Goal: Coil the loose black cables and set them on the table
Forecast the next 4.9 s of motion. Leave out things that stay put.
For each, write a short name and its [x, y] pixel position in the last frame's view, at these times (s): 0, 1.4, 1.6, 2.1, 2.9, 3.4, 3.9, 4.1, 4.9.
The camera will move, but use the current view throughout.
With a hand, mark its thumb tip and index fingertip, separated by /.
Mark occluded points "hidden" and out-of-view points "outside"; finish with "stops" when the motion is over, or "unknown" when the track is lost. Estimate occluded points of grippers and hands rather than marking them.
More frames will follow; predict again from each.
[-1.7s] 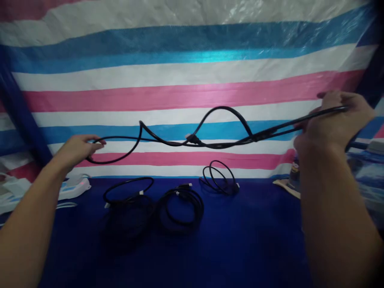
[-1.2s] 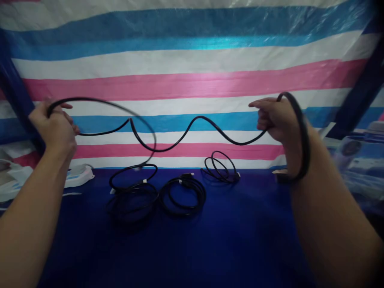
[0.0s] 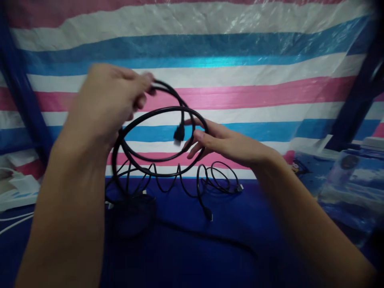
thick black HDMI cable: [159, 144] [222, 192] [215, 184] [182, 171] [184, 162] [194, 150] [195, 143] [197, 142] [204, 166]
left hand: [158, 79]/[153, 101] [214, 145]/[218, 142] [187, 129]/[190, 122] [158, 120]/[156, 115] [176, 109]/[175, 119] [186, 108]/[186, 121] [159, 92]/[159, 95] [158, 102]/[153, 98] [209, 131]/[208, 120]
right hand: [189, 137]/[178, 132] [200, 141]/[191, 107] [212, 169]/[203, 138] [220, 169]/[214, 163] [193, 136]/[198, 139] [210, 117]/[203, 111] [214, 112]/[208, 103] [219, 98]/[212, 100] [197, 125]/[204, 140]

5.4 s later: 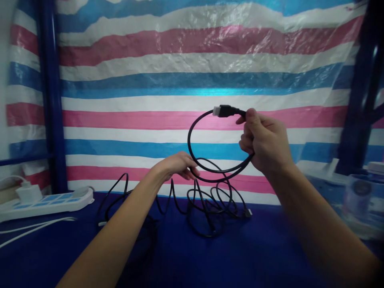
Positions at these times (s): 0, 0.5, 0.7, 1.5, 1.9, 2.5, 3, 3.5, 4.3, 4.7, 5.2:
long kinked black cable: [167, 203] [167, 203] [167, 203] [167, 203] [167, 203] [180, 210] [173, 221] [132, 195] [140, 201] stops
thick black HDMI cable: [217, 156] [211, 176] [210, 176] [214, 157] [198, 177] [260, 139] [229, 167] [253, 169] [224, 162] [213, 175] [209, 153]
left hand: [201, 160]/[199, 164] [213, 137]/[203, 151] [213, 138]/[200, 153] [195, 148]/[202, 157] [221, 131]/[211, 141] [241, 203]/[218, 197] [193, 197]/[190, 203] [145, 176]/[145, 180] [201, 139]/[215, 151] [223, 149]/[219, 159] [205, 148]/[199, 141]
right hand: [247, 110]/[239, 125] [214, 136]/[214, 148] [211, 140]/[218, 151] [229, 119]/[225, 130] [201, 148]/[200, 146] [246, 121]/[256, 132] [233, 138]/[233, 142] [242, 126]/[238, 133] [239, 136]/[231, 137] [219, 147]/[213, 145] [216, 137]/[214, 136]

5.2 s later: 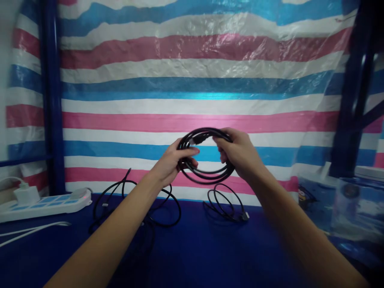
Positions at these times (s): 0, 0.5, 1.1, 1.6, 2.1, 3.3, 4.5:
thick black HDMI cable: [206, 155] [202, 165] [206, 166] [213, 177] [213, 172] [203, 156] [199, 154]
left hand: [201, 150]/[196, 143] [188, 133]/[190, 143] [197, 137]/[193, 148] [213, 154]/[207, 149] [206, 145]/[199, 141] [184, 131]/[185, 143] [180, 130]/[174, 147]
right hand: [213, 139]/[211, 139] [204, 141]/[197, 132] [210, 144]/[205, 146] [209, 155]/[204, 152] [211, 151]/[207, 154] [208, 140]/[207, 138] [220, 132]/[210, 142]

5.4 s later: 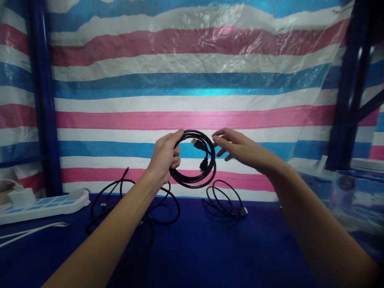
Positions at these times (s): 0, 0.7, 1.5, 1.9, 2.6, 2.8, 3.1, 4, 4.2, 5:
thick black HDMI cable: [193, 158] [194, 153] [192, 152] [184, 151] [181, 154] [191, 164] [198, 175] [176, 139] [181, 139] [202, 149]
left hand: [185, 131]/[175, 145] [179, 127]/[172, 142] [177, 126]/[171, 141] unknown
right hand: [212, 137]/[212, 144] [211, 144]/[212, 133] [200, 152]/[200, 151] [197, 146]/[198, 146] [202, 152]/[200, 151] [210, 144]/[208, 141] [213, 147]/[214, 151] [213, 128]/[208, 121] [199, 141]/[201, 136] [208, 137]/[211, 129]

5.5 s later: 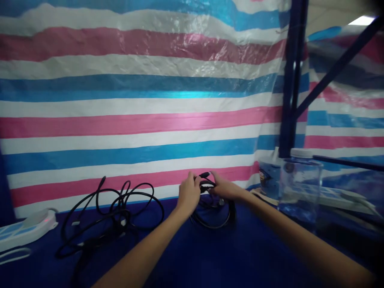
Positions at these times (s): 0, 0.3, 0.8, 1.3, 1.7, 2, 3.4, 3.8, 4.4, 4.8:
thick black HDMI cable: [213, 204] [226, 222] [222, 228] [219, 209] [215, 207] [213, 206] [216, 208] [217, 209] [210, 212] [210, 212]
short black cable: [210, 196] [210, 196] [198, 194] [153, 217] [153, 217] [154, 216] [158, 212] [158, 212] [159, 205] [172, 230]
left hand: [199, 176]/[200, 180] [216, 206]/[220, 204] [202, 203]/[199, 203] [148, 225]/[153, 226] [147, 231]/[154, 233] [145, 232]/[153, 234] [209, 197]/[207, 195] [209, 193]/[207, 190] [180, 208]/[177, 198] [176, 259]/[176, 268]
right hand: [212, 191]/[209, 173] [225, 206]/[224, 189] [221, 213]/[214, 208] [224, 194]/[221, 189] [209, 212]/[207, 211] [213, 215]/[210, 216] [241, 204]/[236, 200] [231, 198]/[226, 196] [215, 242]/[202, 238] [196, 242]/[181, 226]

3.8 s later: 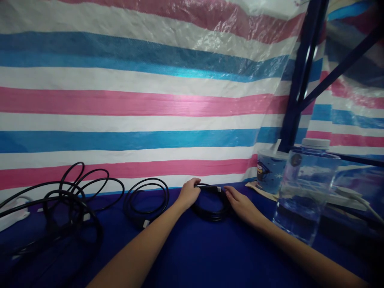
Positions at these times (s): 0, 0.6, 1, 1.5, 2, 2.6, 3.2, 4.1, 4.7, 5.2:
short black cable: [146, 203] [148, 196] [161, 222] [146, 143] [150, 132] [162, 154] [164, 143] [160, 153] [161, 152] [170, 154]
left hand: [203, 185]/[202, 181] [170, 200]/[168, 189] [161, 260]/[161, 268] [82, 45]/[75, 77] [102, 45]/[75, 83] [188, 150]/[175, 162] [149, 109]/[141, 111] unknown
right hand: [227, 190]/[221, 188] [208, 238]/[194, 233] [186, 238]/[170, 220] [160, 181]/[166, 156] [151, 116]/[149, 123] [159, 117]/[163, 124] [166, 118]/[167, 118] [165, 94]/[172, 118] [164, 100]/[164, 113] [169, 105]/[182, 122]

